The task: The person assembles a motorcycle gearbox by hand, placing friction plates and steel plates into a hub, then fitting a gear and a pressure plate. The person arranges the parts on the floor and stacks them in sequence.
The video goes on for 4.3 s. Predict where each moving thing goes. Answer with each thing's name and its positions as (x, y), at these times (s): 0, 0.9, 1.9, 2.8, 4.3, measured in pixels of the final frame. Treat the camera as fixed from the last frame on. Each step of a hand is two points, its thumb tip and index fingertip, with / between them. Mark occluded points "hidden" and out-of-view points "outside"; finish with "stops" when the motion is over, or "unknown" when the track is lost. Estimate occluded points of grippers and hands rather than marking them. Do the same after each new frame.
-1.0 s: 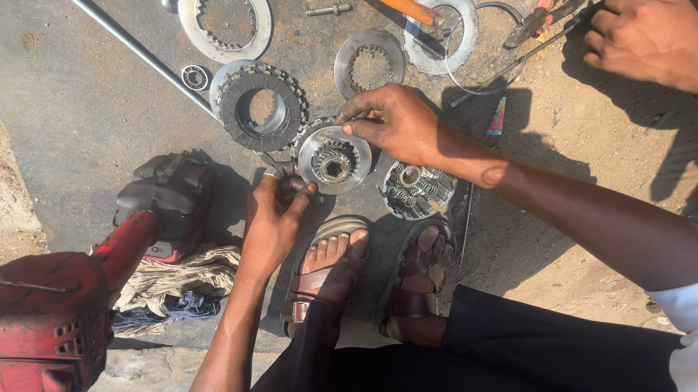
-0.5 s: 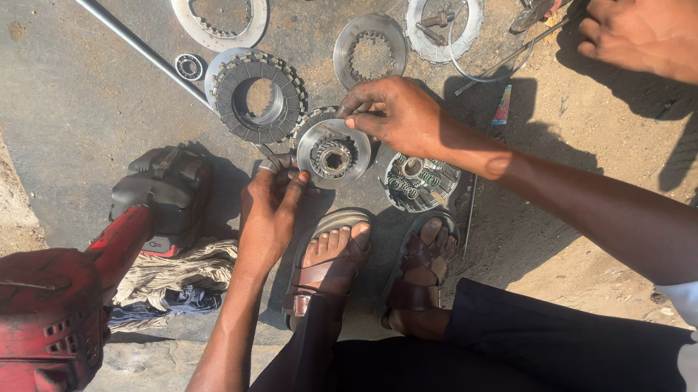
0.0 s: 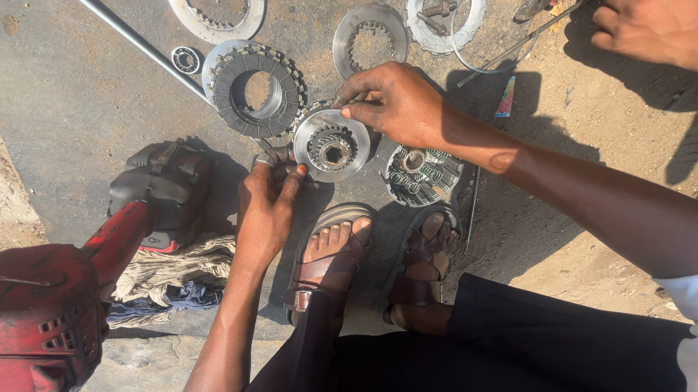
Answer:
dark friction plate: (257, 94) (257, 94) (262, 86) (306, 100) (346, 149)
left hand: (302, 170)/(297, 162) (304, 167)/(294, 152) (231, 92)/(205, 63) (268, 129)/(247, 96) (308, 174)/(309, 164)
right hand: (342, 113)/(336, 105) (341, 115)/(337, 104) (370, 76)/(361, 35) (339, 86)/(322, 42) (369, 131)/(362, 113)

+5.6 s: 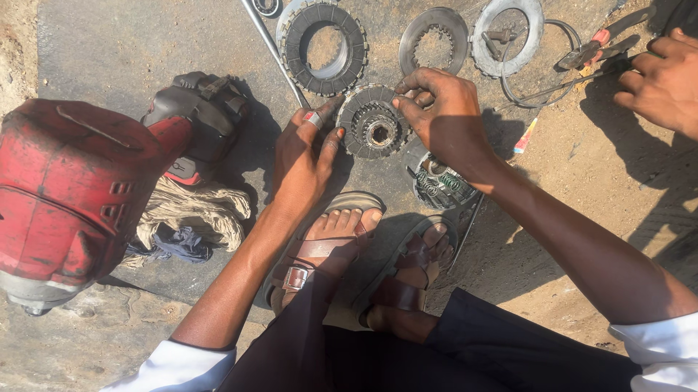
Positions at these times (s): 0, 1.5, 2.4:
left hand: (339, 132)/(336, 99) (338, 127)/(333, 101) (329, 128)/(324, 108)
right hand: (396, 104)/(400, 91) (390, 102)/(393, 86) (452, 28)/(471, 14)

